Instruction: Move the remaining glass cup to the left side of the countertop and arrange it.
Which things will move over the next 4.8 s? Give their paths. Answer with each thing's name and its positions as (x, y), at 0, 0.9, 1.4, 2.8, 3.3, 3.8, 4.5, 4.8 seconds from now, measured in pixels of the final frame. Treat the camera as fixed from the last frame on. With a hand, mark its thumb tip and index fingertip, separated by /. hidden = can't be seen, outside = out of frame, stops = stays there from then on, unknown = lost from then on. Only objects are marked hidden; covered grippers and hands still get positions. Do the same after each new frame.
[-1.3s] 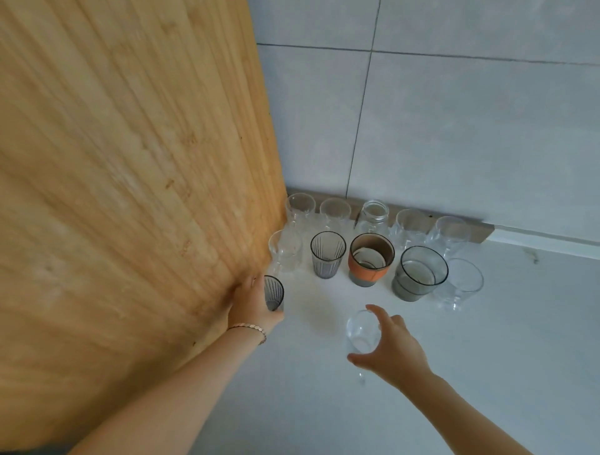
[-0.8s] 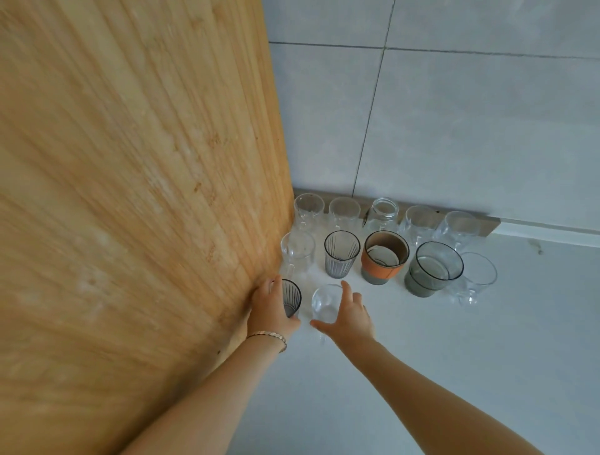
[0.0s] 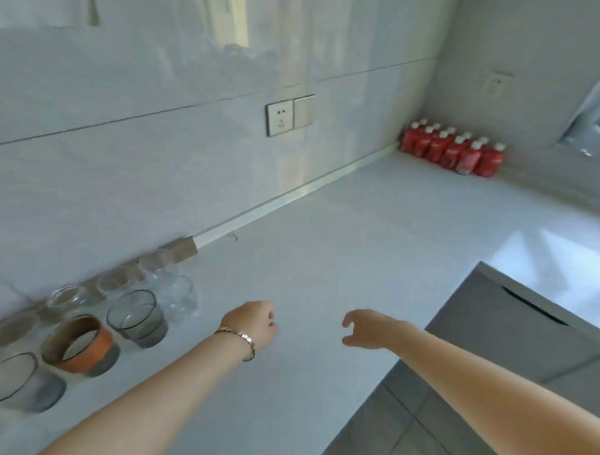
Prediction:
clear glass with red print: hidden outside outside outside (568, 315) (391, 448) (111, 374) (104, 365)
clear faceted glass mug: hidden outside outside outside outside (455, 345) (213, 325) (185, 335)
left hand: (270, 320)/(272, 315) outside outside outside (577, 325)/(527, 290) (405, 441)/(334, 414) (138, 377)/(88, 367) (128, 371)/(93, 355)
right hand: (342, 336)/(343, 321) outside outside outside outside/(553, 260) (431, 371)/(377, 316) (221, 355)/(195, 315) (194, 367)/(186, 318)

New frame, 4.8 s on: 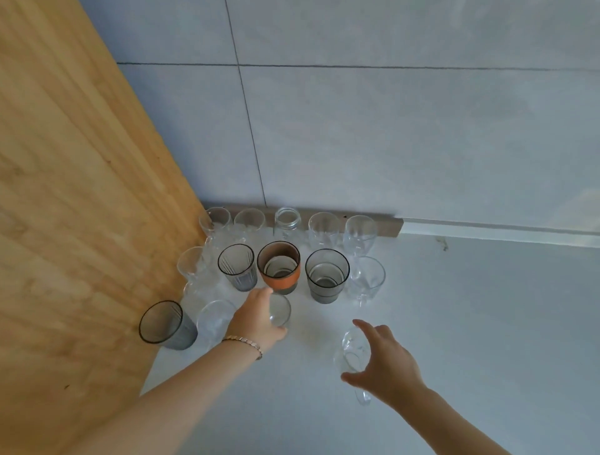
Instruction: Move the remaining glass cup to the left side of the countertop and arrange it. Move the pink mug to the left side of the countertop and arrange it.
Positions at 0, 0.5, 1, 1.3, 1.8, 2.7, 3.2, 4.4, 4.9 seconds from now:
clear glass with red print: (277, 311) (274, 316) (268, 319) stops
clear faceted glass mug: (354, 353) (312, 322) stops
pink mug: hidden hidden hidden hidden hidden hidden hidden outside (371, 336)
left hand: (287, 324)/(272, 285) (280, 327)/(272, 289) (421, 365)/(420, 351) outside unknown
right hand: (337, 372)/(352, 313) (294, 335)/(326, 292) (463, 449)/(469, 431) outside unknown

